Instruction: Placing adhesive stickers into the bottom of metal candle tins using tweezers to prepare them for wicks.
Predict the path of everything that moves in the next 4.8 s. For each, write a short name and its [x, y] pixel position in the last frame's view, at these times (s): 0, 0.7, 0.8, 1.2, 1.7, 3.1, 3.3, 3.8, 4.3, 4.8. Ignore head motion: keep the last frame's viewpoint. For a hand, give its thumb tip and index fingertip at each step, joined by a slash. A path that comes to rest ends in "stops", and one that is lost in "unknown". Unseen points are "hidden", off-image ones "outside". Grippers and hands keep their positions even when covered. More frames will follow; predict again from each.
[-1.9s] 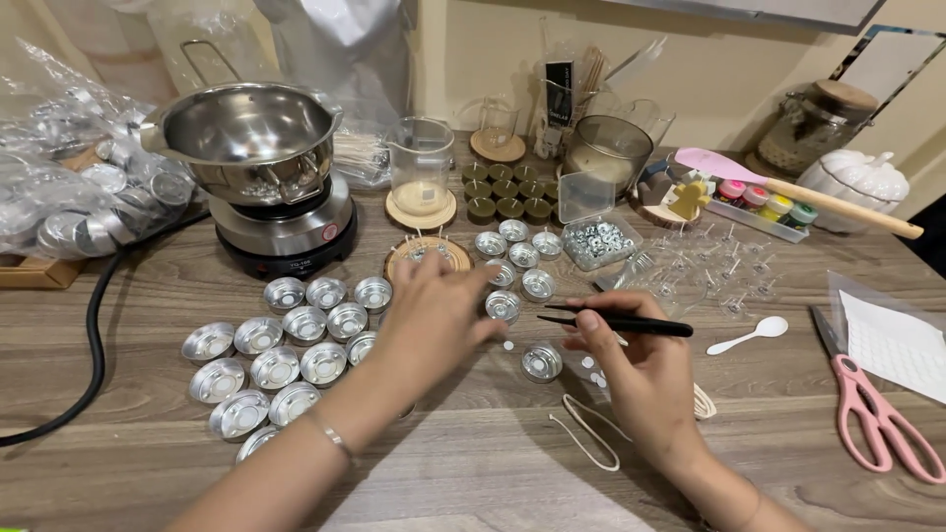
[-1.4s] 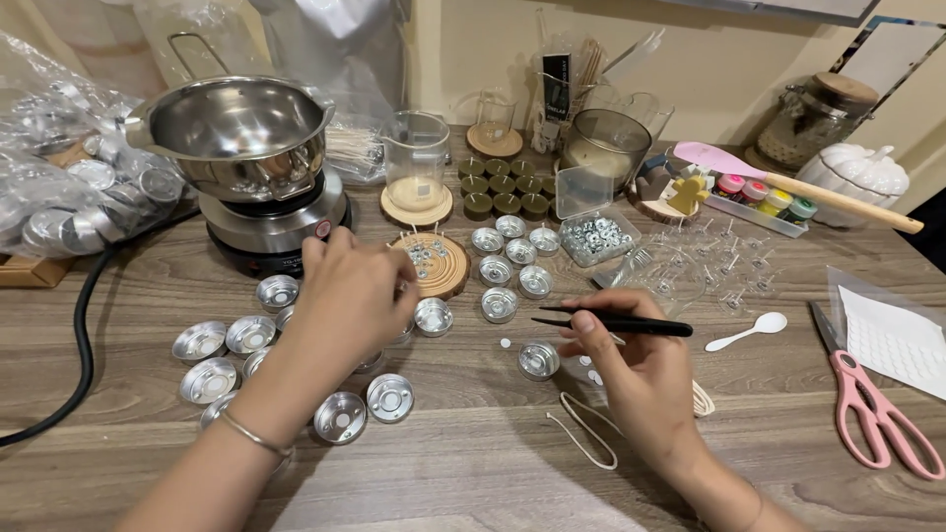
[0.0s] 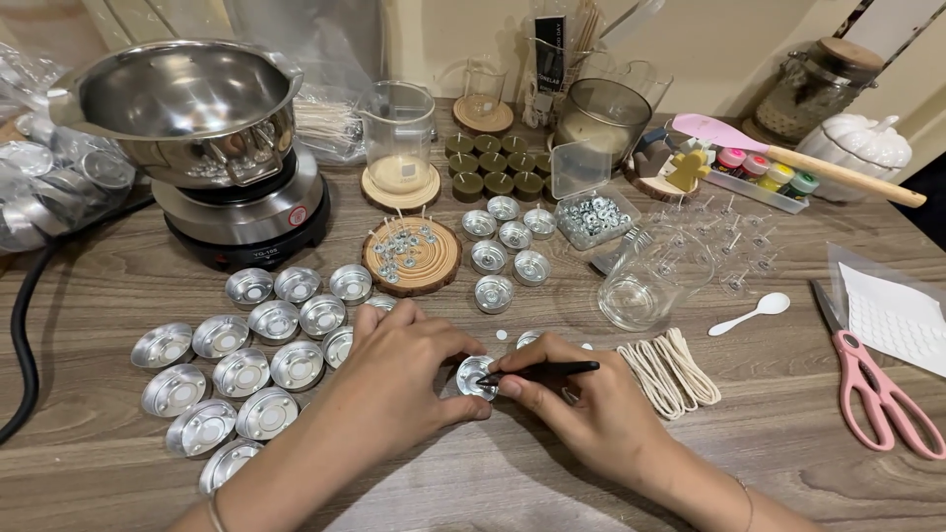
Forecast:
black tweezers: [541, 371] [565, 322] [567, 318] [518, 243] [486, 229] [549, 371] [547, 371] [552, 373] [564, 358] [635, 322]
metal candle tin: [477, 377] [477, 379] [476, 379] [476, 379] [475, 376] [474, 379] [472, 380] [475, 379] [473, 373] [475, 300]
short wick with metal base: hidden hidden hidden hidden hidden [475, 378] [473, 378] [477, 378] [473, 372] [477, 336]
small white round sticker backing: [485, 381] [503, 334] [502, 334] [459, 312] [405, 286] stops
left hand: [484, 423]/[479, 345] [484, 425]/[475, 347] [483, 426]/[476, 349] [483, 427]/[472, 354] [484, 423]/[471, 354] [483, 429]/[469, 357] [484, 429]/[472, 354] [485, 427]/[474, 357] [479, 413]/[470, 342] [471, 334]/[442, 308]
right hand: [507, 390]/[506, 372] [535, 336]/[533, 326] [537, 331]/[533, 322] [488, 258]/[486, 246] [458, 244]/[459, 233] [513, 384]/[515, 372] [512, 387]/[512, 373] [517, 384]/[517, 370] [528, 374]/[528, 351] [593, 322]/[594, 305]

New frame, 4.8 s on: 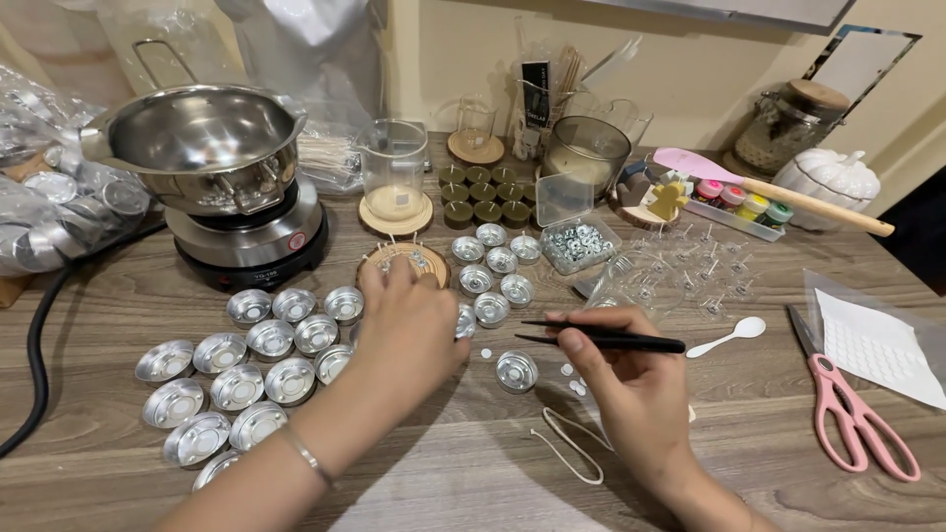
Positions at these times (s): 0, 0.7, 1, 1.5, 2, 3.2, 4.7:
black tweezers: [609, 338] [603, 341] [606, 339] [601, 337] [612, 335] [533, 409] [551, 349]
metal candle tin: [516, 371] [516, 371] [516, 371] [516, 371] [521, 378] [478, 413] [482, 414]
short wick with metal base: [465, 353] [470, 312] stops
left hand: [460, 352]/[433, 327] [391, 302]/[366, 282] [385, 296]/[378, 290] [450, 364]/[448, 351] [519, 415]/[516, 350] [478, 456]/[477, 388] [476, 457]/[472, 390]
right hand: [570, 339]/[573, 323] [569, 342]/[568, 328] [569, 339]/[568, 325] [564, 340]/[565, 327] [577, 335]/[578, 318] [507, 436]/[505, 406] [526, 367]/[526, 342]

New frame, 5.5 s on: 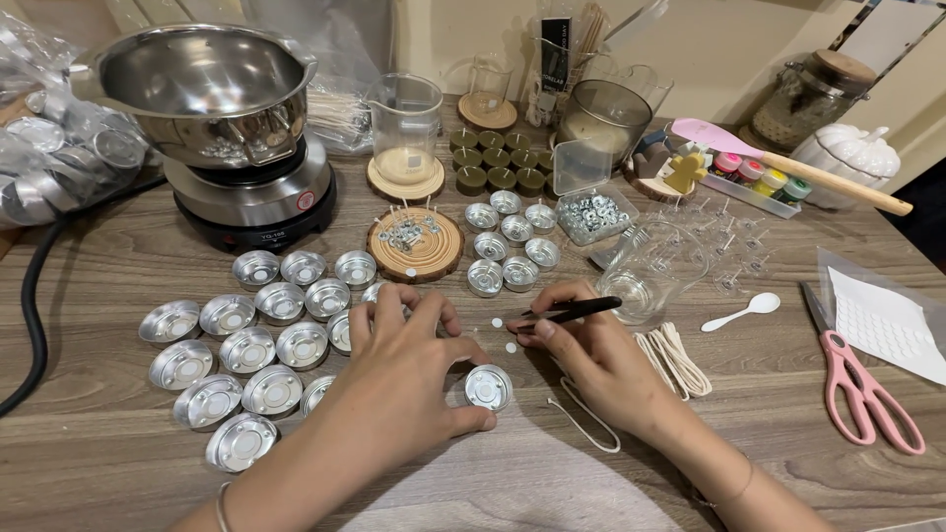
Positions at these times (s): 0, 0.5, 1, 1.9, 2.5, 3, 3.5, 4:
black tweezers: [565, 310] [537, 331] [532, 353] [523, 366] [602, 330] [680, 306] [651, 304] [606, 316]
metal candle tin: [488, 387] [454, 385] [457, 370] [459, 369] [466, 345] [558, 289] stops
metal candle tin: [377, 297] [377, 297] [377, 297] [377, 297] [377, 297] [377, 297] [377, 297] [407, 319]
short wick with metal base: hidden [471, 348] [457, 367] [459, 370] [467, 345] [559, 289] hidden hidden
left hand: [484, 434]/[483, 363] [450, 430]/[456, 360] [459, 418]/[460, 346] [463, 412]/[456, 344] [475, 389]/[457, 343] [559, 312]/[544, 267] [368, 291]/[354, 276] [417, 350]/[393, 294]
right hand: [542, 326]/[537, 313] [511, 354]/[508, 331] [505, 371]/[503, 352] [495, 386]/[496, 364] [556, 342]/[558, 311] [630, 307]/[648, 280] [610, 313]/[618, 281] [568, 331]/[574, 302]

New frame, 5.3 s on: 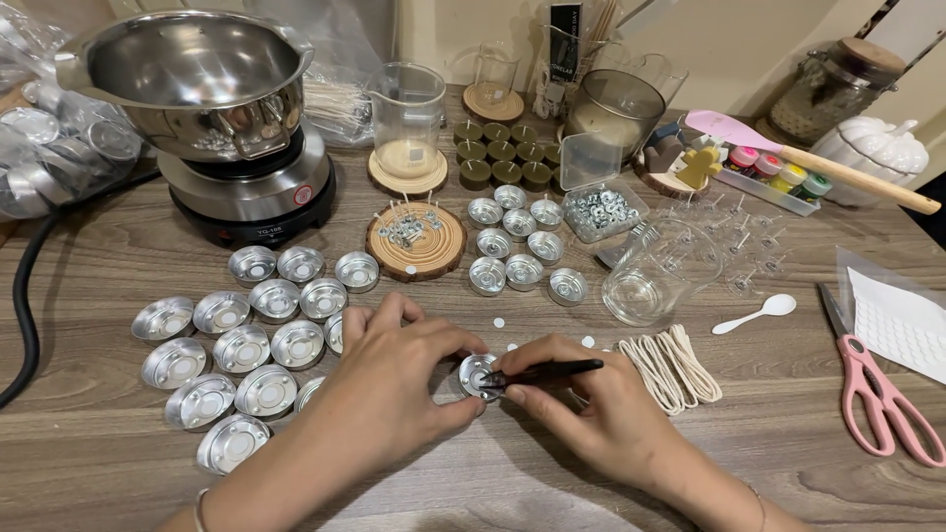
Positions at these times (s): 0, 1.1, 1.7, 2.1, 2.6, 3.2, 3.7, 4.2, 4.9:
black tweezers: [544, 371] [543, 367] [546, 362] [543, 367] [549, 356] [540, 372] [580, 306] [568, 276] [464, 214]
metal candle tin: [480, 375] [480, 378] [479, 377] [480, 378] [479, 375] [479, 376] [484, 371] [476, 371] [453, 348]
left hand: [479, 416]/[475, 347] [482, 418]/[480, 344] [483, 418]/[480, 345] [475, 420]/[475, 345] [479, 420]/[475, 347] [481, 418]/[473, 347] [483, 415]/[476, 347] [479, 412]/[476, 339] [453, 382]/[453, 316]
right hand: [515, 397]/[510, 376] [515, 389]/[509, 372] [516, 386]/[511, 366] [515, 388]/[508, 372] [520, 378]/[515, 362] [512, 389]/[506, 371] [554, 328]/[548, 312] [537, 301]/[532, 278] [439, 217]/[451, 226]

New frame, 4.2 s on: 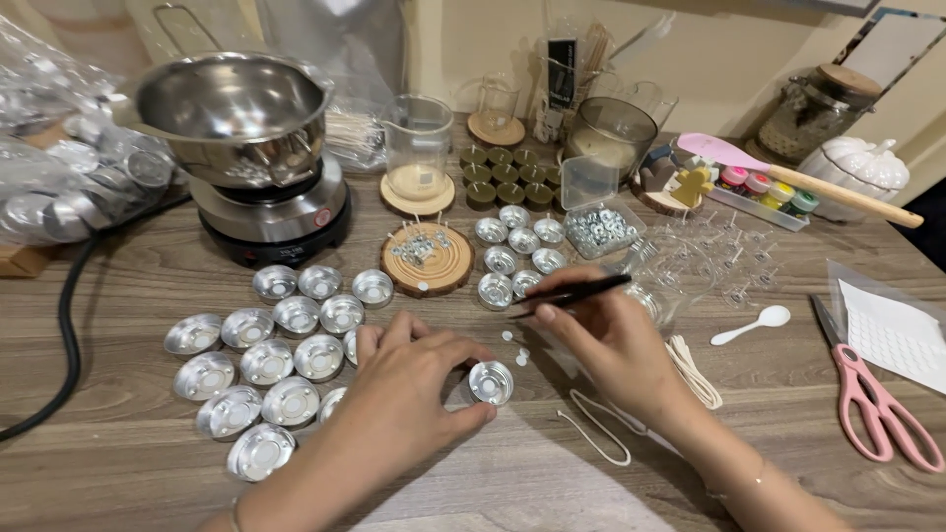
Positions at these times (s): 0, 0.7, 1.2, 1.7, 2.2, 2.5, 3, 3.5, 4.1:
black tweezers: [573, 291] [473, 234] [469, 230] [462, 227] [543, 306] [558, 341] [547, 365] stops
metal candle tin: [489, 383] [469, 361] [467, 359] [470, 361] stops
short wick with metal base: hidden hidden hidden [415, 252] [467, 307] [482, 336] [477, 360] stops
left hand: [492, 422]/[487, 353] [467, 394]/[465, 331] [466, 394]/[461, 334] [468, 396]/[458, 337] [469, 400]/[465, 339] [478, 399]/[470, 337] [476, 402]/[468, 348] stops
right hand: [545, 315]/[539, 293] [450, 237]/[461, 245] [444, 230]/[451, 247] [437, 230]/[451, 241] [515, 317]/[525, 307] [536, 350]/[543, 338] [525, 373]/[531, 364] [527, 384]/[536, 373] [532, 375]/[539, 360]

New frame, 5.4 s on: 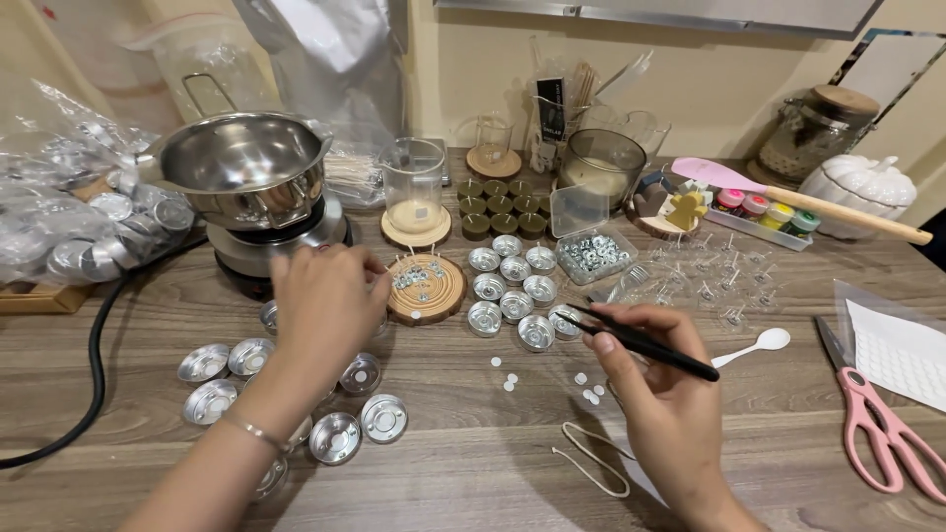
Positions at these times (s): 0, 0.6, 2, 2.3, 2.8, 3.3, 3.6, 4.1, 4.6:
black tweezers: [645, 343] [634, 343] [529, 380] [529, 381] [560, 356] [573, 350] [555, 351] [548, 435] [569, 416]
metal candle tin: [359, 372] [368, 368] [473, 392] stops
left hand: [388, 280]/[371, 274] [382, 382]/[355, 378] [478, 428]/[462, 373] [476, 429]/[462, 376] [479, 429]/[464, 377] [477, 432]/[462, 381] [476, 431]/[463, 379] [477, 425]/[462, 377] [476, 421]/[460, 379]
right hand: [604, 345]/[618, 320] [595, 347]/[601, 323] [502, 403]/[499, 381] [502, 407]/[501, 380] [530, 379]/[529, 363] [548, 378]/[547, 351] [546, 371]/[544, 355] [576, 460]/[570, 426] [593, 446]/[576, 385]

